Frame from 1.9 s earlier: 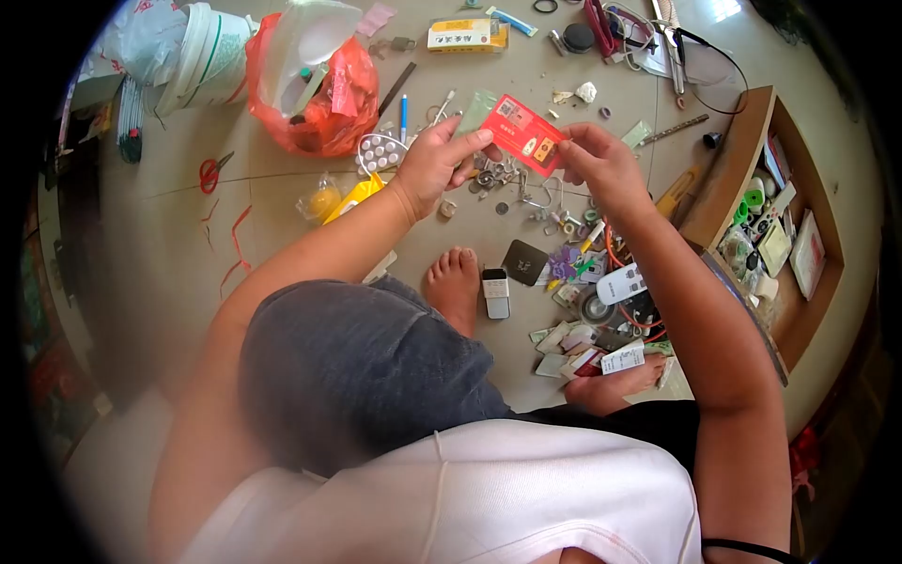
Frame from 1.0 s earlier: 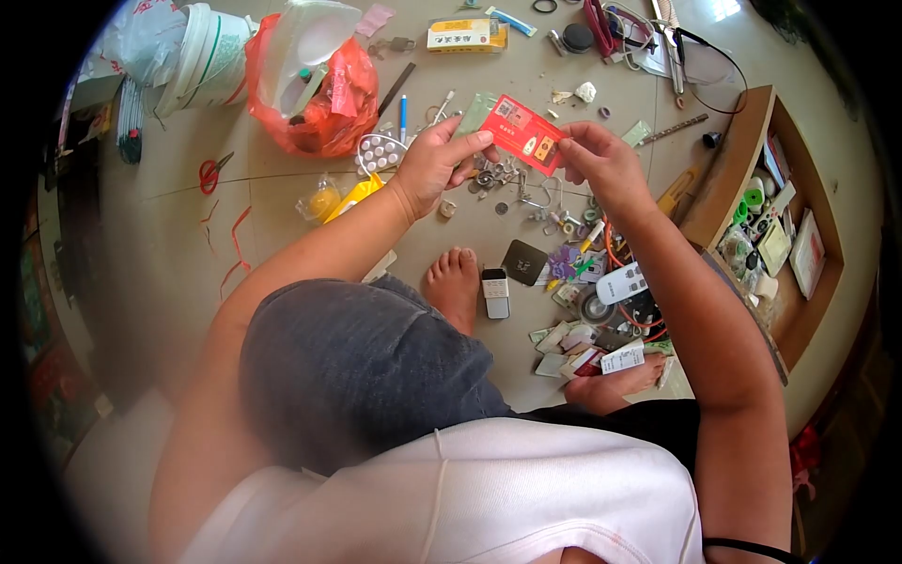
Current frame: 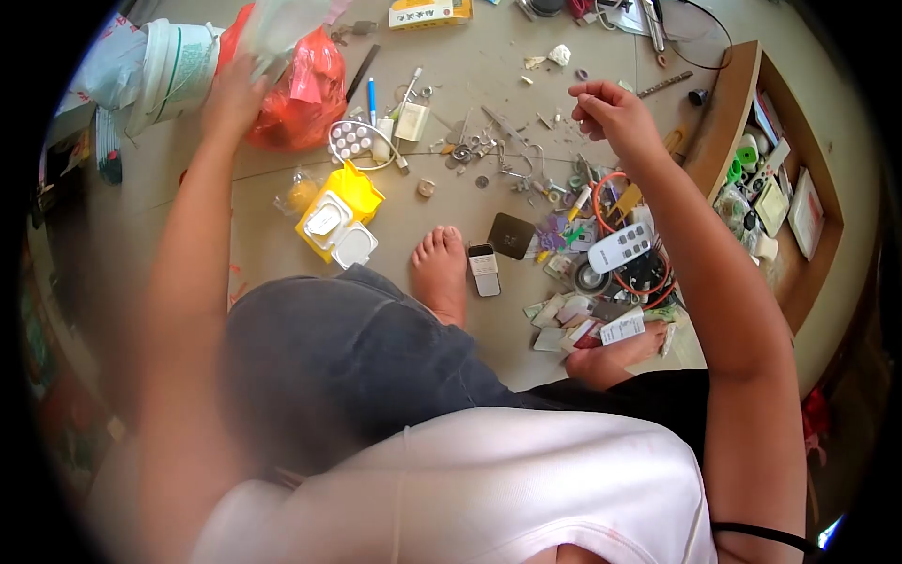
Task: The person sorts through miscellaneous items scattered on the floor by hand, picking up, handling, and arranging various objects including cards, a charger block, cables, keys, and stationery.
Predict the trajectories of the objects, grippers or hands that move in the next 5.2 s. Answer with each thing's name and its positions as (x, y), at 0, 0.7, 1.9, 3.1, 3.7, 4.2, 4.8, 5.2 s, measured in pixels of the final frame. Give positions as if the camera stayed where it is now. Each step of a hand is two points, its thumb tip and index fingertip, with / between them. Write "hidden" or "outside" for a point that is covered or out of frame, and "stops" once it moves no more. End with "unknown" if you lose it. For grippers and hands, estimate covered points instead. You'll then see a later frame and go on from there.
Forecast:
left hand: (263, 73)/(255, 55) (416, 102)/(432, 85) (515, 127)/(539, 109) (476, 152)/(488, 130) (486, 152)/(483, 145) (496, 149)/(495, 153) (457, 125)/(458, 110) (444, 131)/(446, 115)
right hand: (581, 98)/(570, 95) (547, 160)/(544, 152) (565, 55)/(558, 64) (553, 177)/(548, 169) (529, 172)/(524, 171) (518, 147)/(510, 154) (628, 110)/(628, 103) (582, 83)/(590, 74)

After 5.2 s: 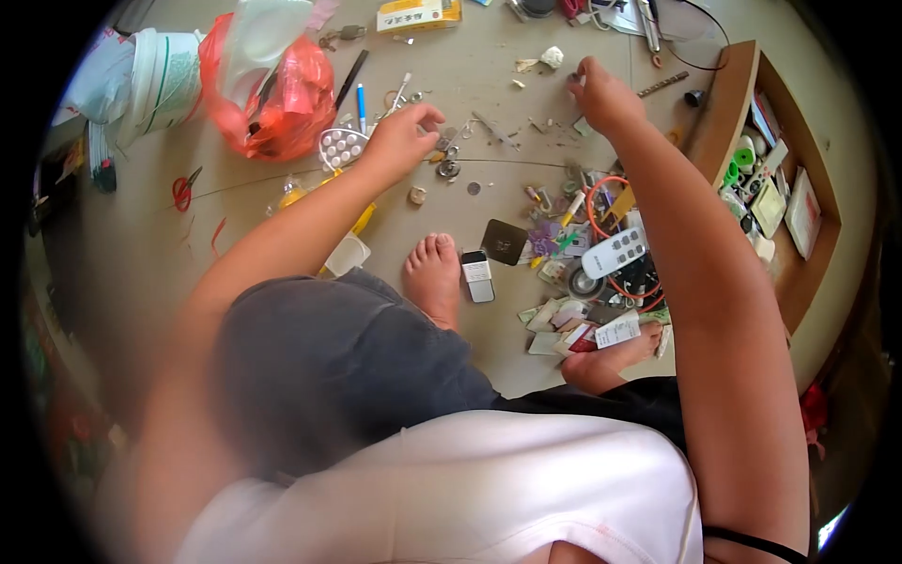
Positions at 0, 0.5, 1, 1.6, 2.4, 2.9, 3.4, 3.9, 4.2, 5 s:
bunch of metal key rings and small hardware: (448, 164) (448, 164) (448, 164) (448, 164) (448, 164) (445, 178) (530, 130) (533, 175) (524, 191) (513, 188)
left hand: (434, 138)/(436, 121) (441, 143)/(448, 127) (440, 146)/(447, 135) (424, 113)/(422, 113) (465, 126)/(470, 115) (443, 174)/(450, 165) (475, 131)/(484, 121) (428, 157)/(432, 145) stops
right hand: (575, 85)/(584, 76) (523, 136)/(537, 140) (486, 174)/(500, 179) (483, 193)/(482, 183) (511, 132)/(500, 140) (516, 167)/(502, 160) (541, 109)/(527, 126) (520, 134)/(532, 161) (505, 150)/(522, 177) (500, 150)/(513, 175)

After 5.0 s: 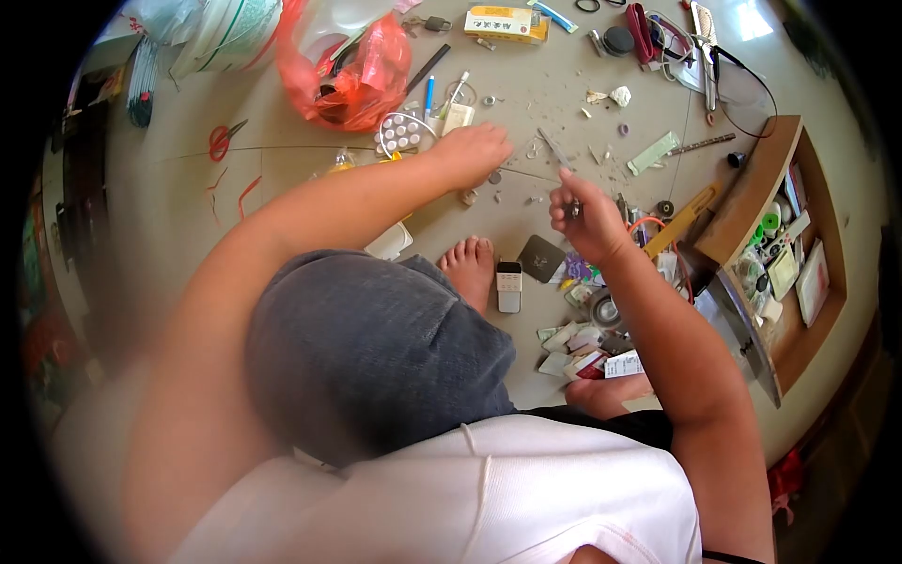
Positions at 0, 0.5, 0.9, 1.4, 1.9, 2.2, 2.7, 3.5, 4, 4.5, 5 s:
bunch of metal key rings and small hardware: (572, 209) (575, 202) (568, 196) (581, 182) (583, 192) (575, 188) (599, 185) (588, 195) (587, 199) (575, 206) (743, 204)
left hand: (487, 163)/(495, 156) (445, 93)/(444, 78) (429, 63)/(424, 65) (528, 126)/(523, 114) (491, 108)/(486, 96) (519, 122)/(511, 114) (518, 127)/(516, 121) (482, 154)/(479, 148) (497, 177)/(501, 167) (508, 181)/(504, 173) (555, 233)/(580, 219)
right hand: (565, 170)/(572, 197) (570, 164)/(574, 191) (564, 158)/(557, 181) (592, 156)/(570, 157) (610, 164)/(567, 163) (600, 160)/(559, 158) (603, 145)/(594, 165) (587, 158)/(580, 176) (577, 166)/(577, 185) (569, 175)/(561, 194) (738, 166)/(731, 184)

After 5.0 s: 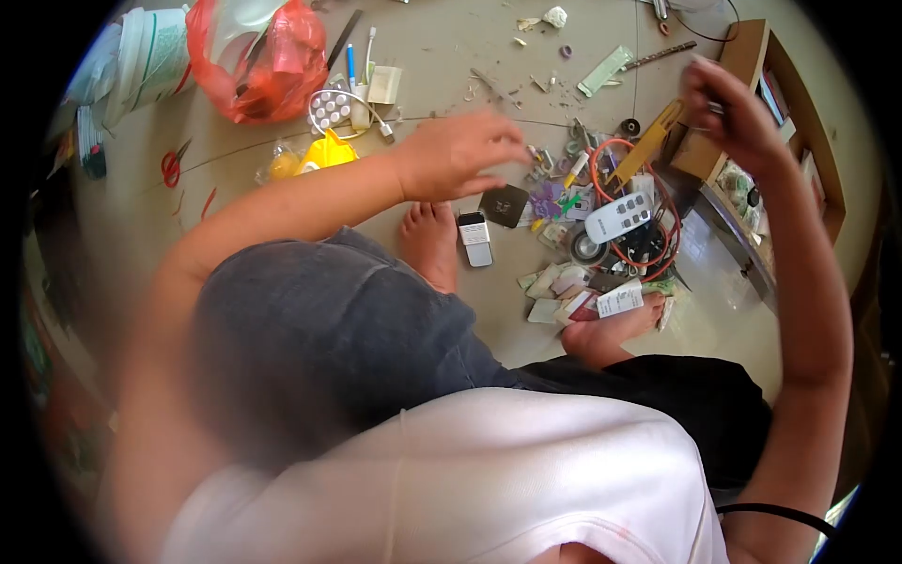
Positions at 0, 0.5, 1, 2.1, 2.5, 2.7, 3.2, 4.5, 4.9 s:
small black and white phone-like device: (475, 240) (482, 248) (463, 228) (627, 104) hidden hidden hidden hidden hidden
black square box: (503, 204) (503, 204) (494, 203) (608, 92) (775, 160) (769, 136) (769, 136) hidden hidden
left hand: (502, 172)/(526, 151) (467, 235)/(487, 233) (444, 227)/(453, 213) (518, 127)/(518, 112) (474, 96)/(477, 90) (493, 102)/(491, 97) (560, 150)/(554, 151) (543, 102)/(553, 90) (558, 16)/(577, 6)
right hand: (700, 65)/(697, 86) (689, 169)/(678, 142) (506, 205)/(504, 195) (636, 112)/(626, 101) (768, 163)/(773, 141) (678, 137)/(671, 108) (619, 182)/(619, 175) (545, 78)/(526, 81) (775, 118)/(759, 116)

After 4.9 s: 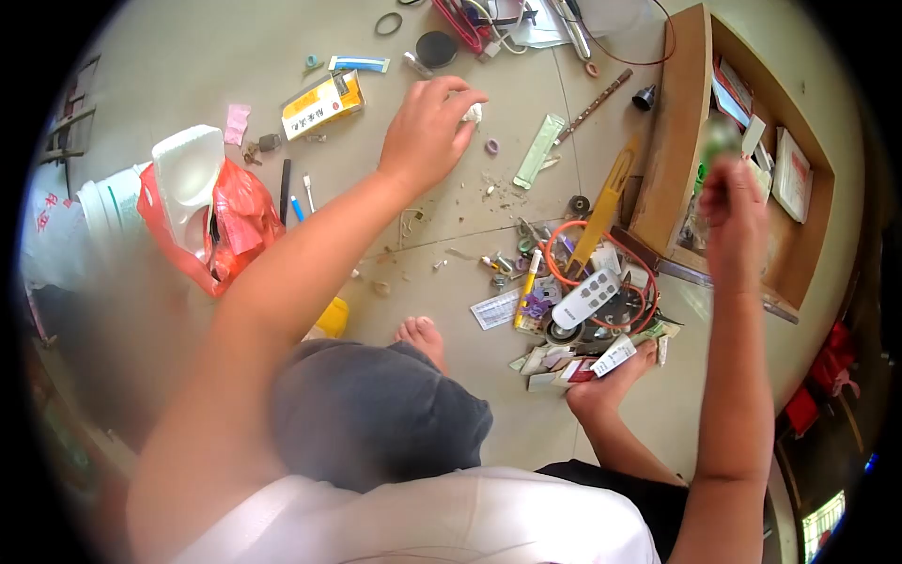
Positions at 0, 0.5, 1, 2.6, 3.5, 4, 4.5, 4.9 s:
small metal cylinder: (417, 65) (408, 63) (428, 90) hidden hidden hidden hidden hidden
blue pen: (297, 209) (297, 209) (297, 209) (297, 209) (305, 163) stops
left hand: (464, 121)/(480, 102) (437, 94)/(441, 79) (414, 101)/(403, 86) (246, 205)/(247, 186) (296, 181)/(289, 170) (299, 205)/(294, 200) (182, 227)/(176, 208) (285, 235)/(290, 227)
right hand: (732, 162)/(712, 166) (713, 157)/(711, 146) outside unknown

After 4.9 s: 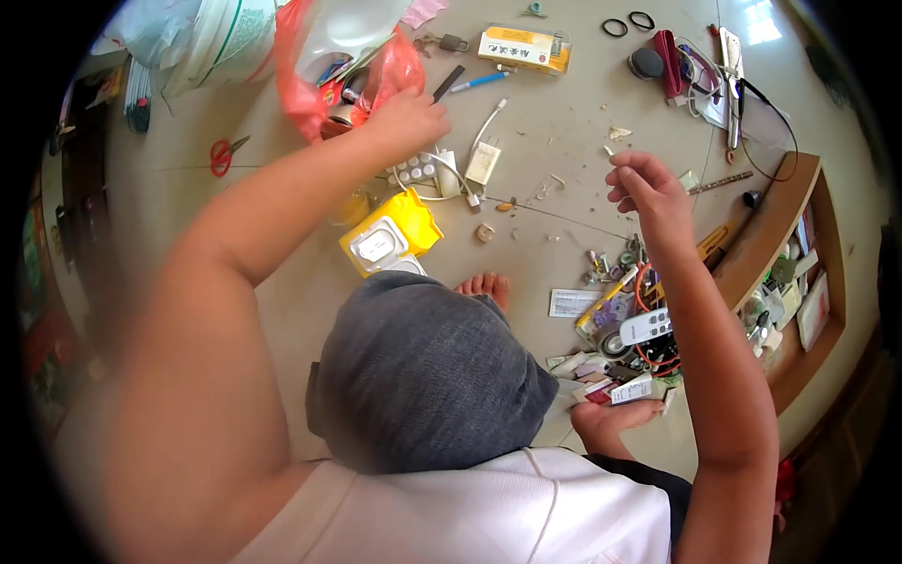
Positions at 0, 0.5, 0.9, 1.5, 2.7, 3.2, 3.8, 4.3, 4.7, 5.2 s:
pill blister pack: (416, 166) (406, 164) (327, 29) hidden hidden hidden hidden hidden hidden hidden
white charger block: (482, 162) (482, 162) (482, 162) (482, 162) hidden (599, 161) (584, 163) (620, 185) (606, 229) (596, 194)
short white USB cable: (440, 161) (440, 161) (440, 161) (440, 161) (440, 161) (644, 166) (657, 234) (706, 249) (679, 275) (693, 152)
left hand: (422, 133)/(433, 129) (418, 151)/(425, 145) (329, 27)/(315, 13) (434, 102)/(446, 82) (530, 183)/(531, 156) (596, 138)/(614, 134) (598, 123)/(616, 141) (643, 141)/(661, 161) (646, 198)/(659, 203) (630, 163)/(645, 192)
right hand: (624, 170)/(614, 162) (629, 182)/(619, 176) (641, 175)/(631, 169) (629, 203)/(621, 194) (781, 232)/(781, 224) (725, 203)/(697, 176) (731, 219)/(725, 223) (707, 194)/(670, 205) (725, 193)/(703, 193) (776, 191)/(752, 159)

